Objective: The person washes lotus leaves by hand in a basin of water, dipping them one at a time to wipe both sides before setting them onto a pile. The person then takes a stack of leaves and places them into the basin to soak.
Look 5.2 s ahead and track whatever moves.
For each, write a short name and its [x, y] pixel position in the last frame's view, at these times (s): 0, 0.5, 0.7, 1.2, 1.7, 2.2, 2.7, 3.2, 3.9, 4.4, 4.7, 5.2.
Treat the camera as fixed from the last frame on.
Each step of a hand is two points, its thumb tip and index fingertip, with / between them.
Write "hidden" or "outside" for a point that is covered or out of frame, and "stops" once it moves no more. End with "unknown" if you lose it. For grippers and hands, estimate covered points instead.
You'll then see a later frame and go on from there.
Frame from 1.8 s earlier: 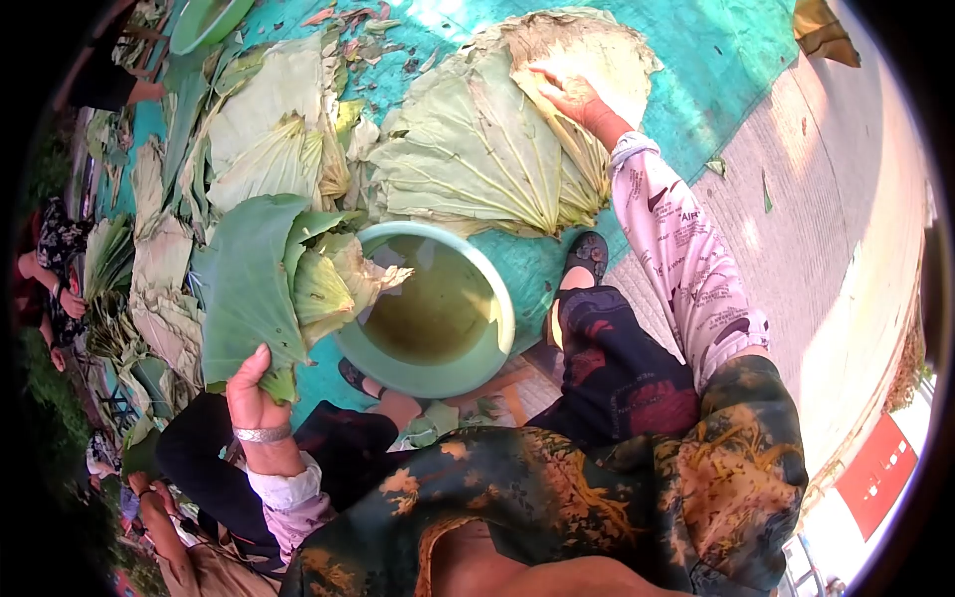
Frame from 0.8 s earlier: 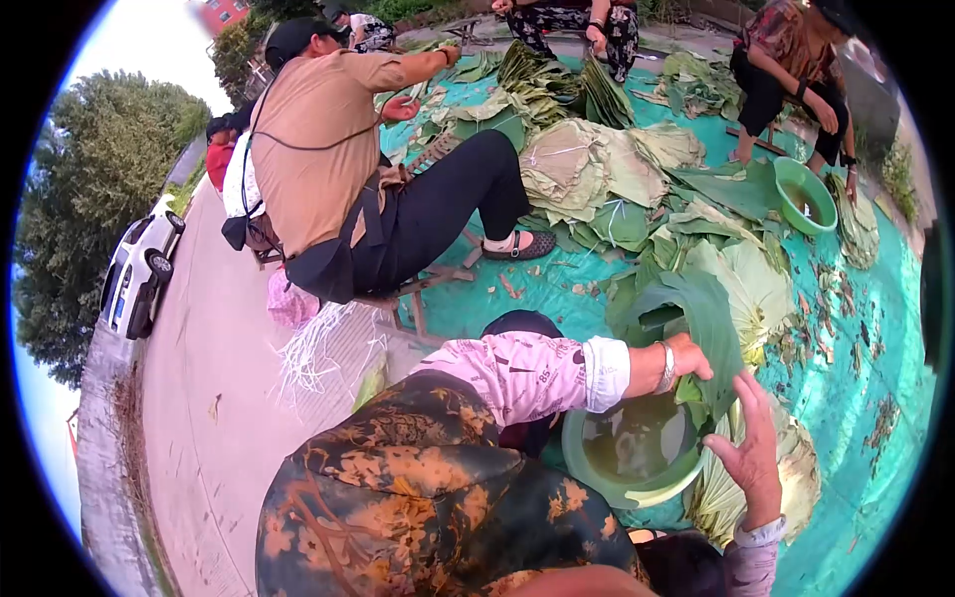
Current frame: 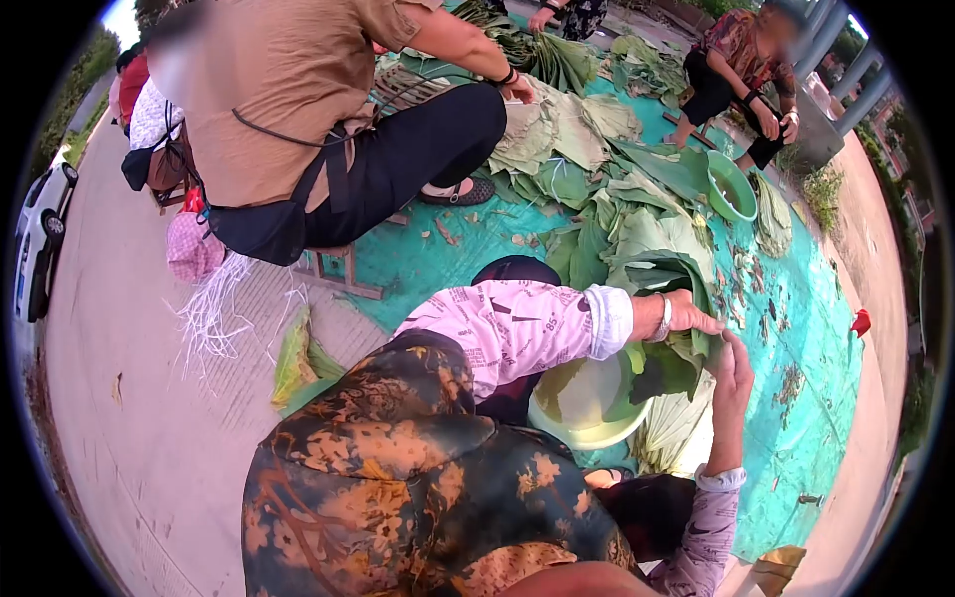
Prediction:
bunch of lotus leaves: [671, 296] [676, 293] [674, 293] [662, 258] [661, 262] [618, 219] hidden hidden hidden hidden [658, 257] [662, 263]
folded lotus leaf: hidden [703, 305] [710, 296] [730, 284] [711, 307] [679, 335] [607, 364] [598, 364] [592, 366] [596, 370] [586, 376] [581, 383]
left hand: [724, 330]/[707, 321] [677, 322]/[683, 309] [671, 316]/[679, 306] [657, 282]/[655, 264] [662, 285]/[663, 269] [637, 198]/[645, 203] [654, 197]/[663, 201] [676, 202]/[684, 208] [685, 208]/[691, 210] [688, 213]/[694, 215] [694, 220]/[700, 221] [696, 228]/[700, 229]
right hand: [729, 345]/[728, 328] [701, 341]/[703, 323] [717, 337]/[717, 319] [757, 350]/[754, 336] [724, 365]/[724, 344] [716, 369]/[715, 356] [632, 399]/[638, 392] [619, 399]/[619, 398] [605, 407]/[607, 406] [624, 374]/[645, 369] [586, 366]/[613, 344] [573, 381]/[594, 359]

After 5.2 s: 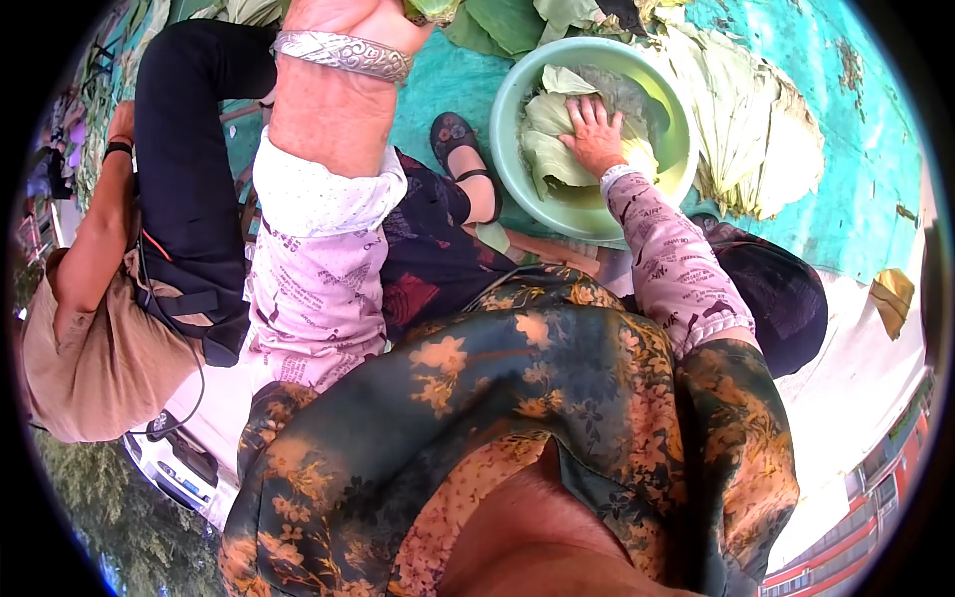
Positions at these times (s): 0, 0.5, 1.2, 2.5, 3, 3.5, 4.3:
bunch of lotus leaves: [433, 10] hidden hidden outside outside outside outside
folded lotus leaf: [575, 134] [570, 137] [585, 134] [581, 139] [598, 118] [605, 116] [656, 101]
right hand: [564, 137]/[571, 100] [579, 99]/[593, 86] [551, 146]/[555, 106] [620, 103]/[637, 89] [652, 134]/[660, 133] [699, 95]/[706, 83] [721, 67]/[725, 64]

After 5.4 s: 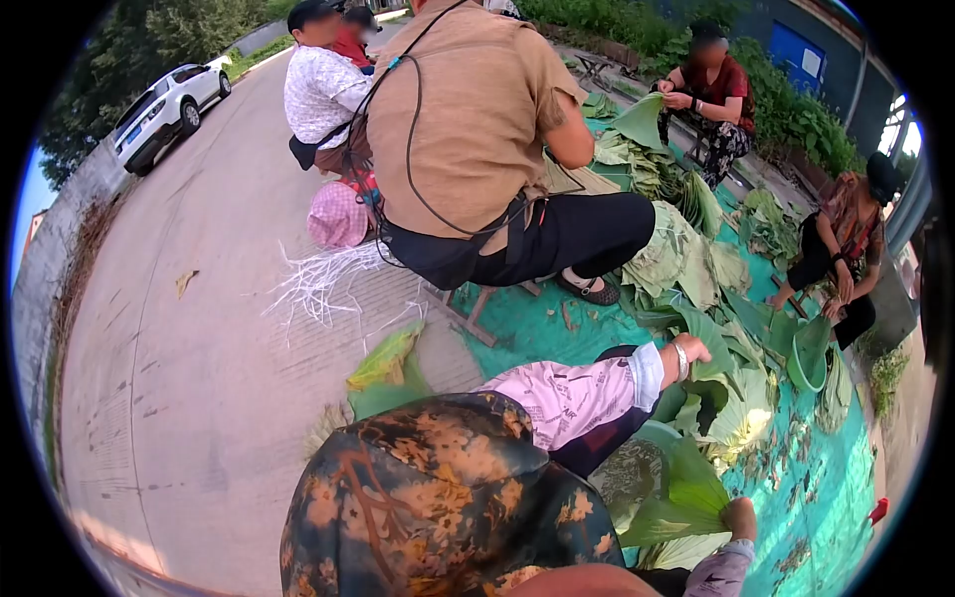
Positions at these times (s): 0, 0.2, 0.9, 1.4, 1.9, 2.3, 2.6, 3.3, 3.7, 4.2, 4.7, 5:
bunch of lotus leaves: [707, 343] [707, 345] [708, 342] [707, 339] [707, 339] [699, 342] [703, 347] [748, 373] [759, 384] [760, 391] [757, 389] [753, 413]
folded lotus leaf: [682, 500] [681, 502] [688, 501] [685, 504] [683, 506] [716, 495] [728, 511] [776, 528] [732, 548] [726, 557] [748, 495] [748, 495]
left hand: [705, 353]/[708, 346] [708, 353]/[708, 348] [709, 350]/[705, 350] [713, 351]/[710, 352] [710, 351]/[707, 349] [704, 340]/[704, 340] [700, 340]/[701, 339] [738, 363]/[741, 363] [745, 372]/[747, 372] [751, 377]/[753, 376] [754, 390]/[756, 392] [755, 415]/[757, 420]
right hand: [726, 507]/[731, 508] [725, 508]/[729, 509] [729, 505]/[733, 504] [726, 508]/[731, 509] [725, 507]/[730, 508] [728, 506]/[732, 503] [725, 509]/[727, 513] [758, 552]/[755, 551] [687, 575]/[690, 575] outside [776, 496]/[782, 495] [766, 451]/[782, 434]

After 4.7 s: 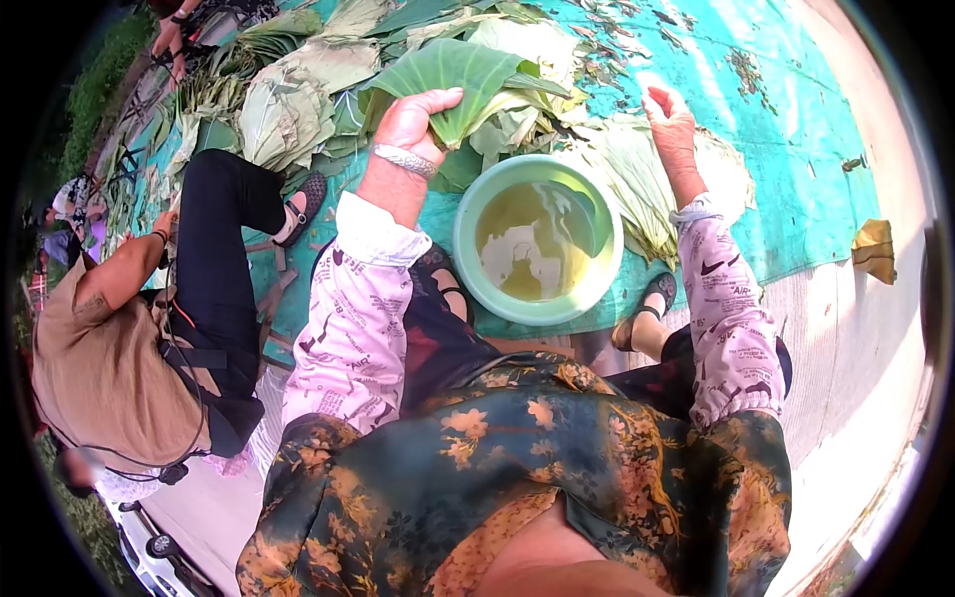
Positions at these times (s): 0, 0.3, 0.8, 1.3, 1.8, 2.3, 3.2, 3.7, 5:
bunch of lotus leaves: [455, 82] [487, 100] [496, 110] [514, 135] [497, 124] [454, 98] [422, 83] [430, 83] [453, 85]
folded lotus leaf: hidden hidden hidden [527, 82] [525, 99] [576, 64] [506, 185] [536, 216] [538, 236]
left hand: [451, 90]/[460, 84] [490, 101]/[502, 97] [464, 69]/[522, 77] [528, 113]/[533, 96] [522, 141]/[517, 111] [444, 99]/[428, 91] [405, 94]/[388, 83] [416, 93]/[404, 75] [438, 95]/[427, 72]
right hand: [643, 99]/[648, 89] [552, 110]/[542, 75] [532, 118]/[524, 100] [555, 101]/[547, 102] [559, 91]/[546, 85] [666, 65]/[659, 58] [538, 215]/[527, 207] [538, 269]/[520, 247] [537, 261]/[538, 239]

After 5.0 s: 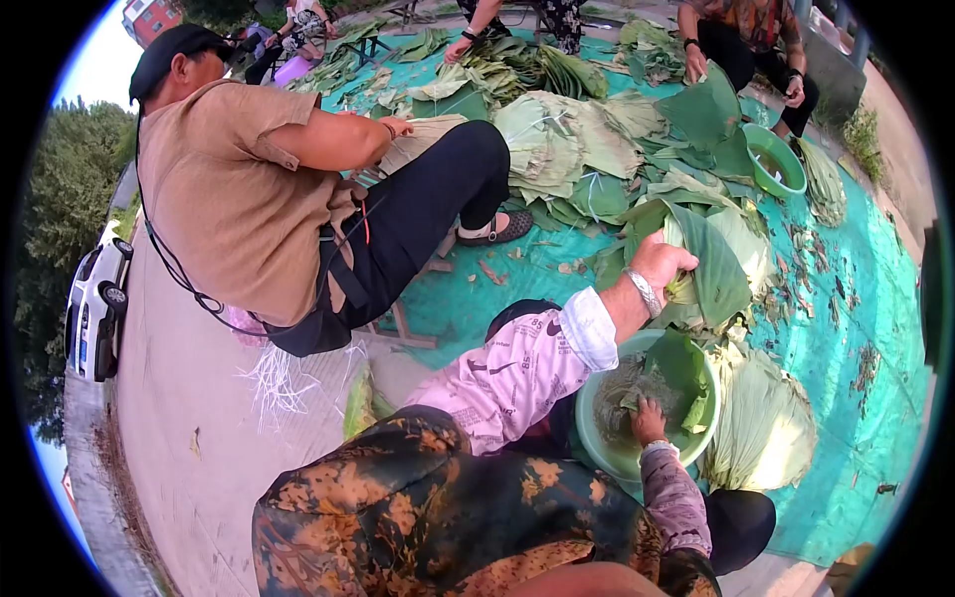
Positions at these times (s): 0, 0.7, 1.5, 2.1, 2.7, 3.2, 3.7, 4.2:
bunch of lotus leaves: [704, 261] [701, 255] [708, 265] [707, 264] [704, 270] [697, 267] [689, 263] [682, 260]
folded lotus leaf: [645, 396] [650, 402] [641, 399] [645, 398] [653, 407] [676, 405] [701, 403] [788, 384]
left hand: [691, 260]/[695, 236] [689, 253]/[691, 229] [696, 264]/[701, 236] [692, 255]/[693, 232] [685, 236]/[700, 244] unknown
right hand: [629, 413]/[642, 398] [692, 371]/[685, 364] [663, 421]/[664, 422] [681, 418]/[680, 418] [704, 394]/[703, 390] unknown

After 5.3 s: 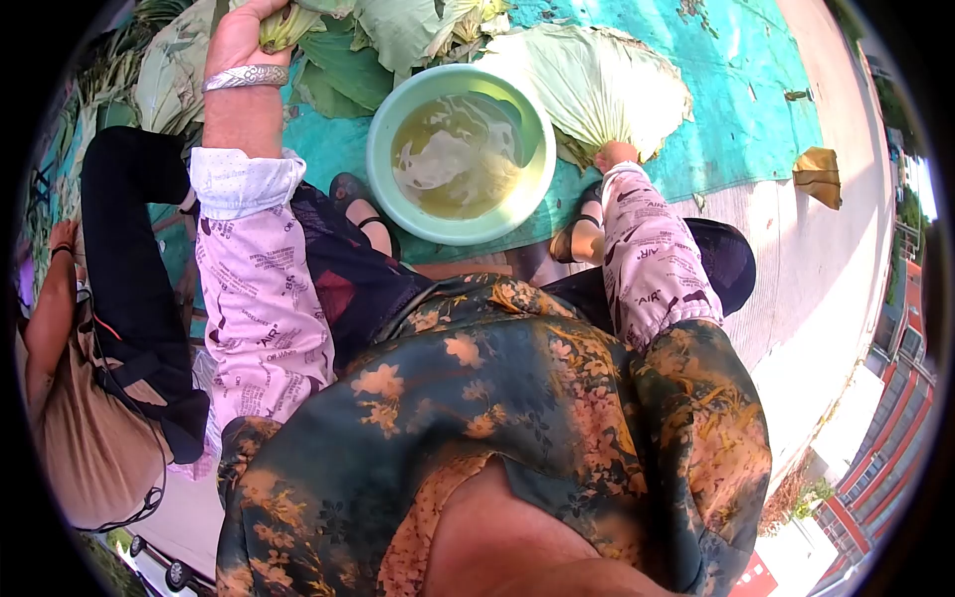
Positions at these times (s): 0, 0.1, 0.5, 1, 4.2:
bunch of lotus leaves: [310, 15] [328, 5] outside [380, 33] hidden
right hand: [607, 154]/[608, 155] [608, 151]/[609, 154] [494, 22]/outside outside unknown

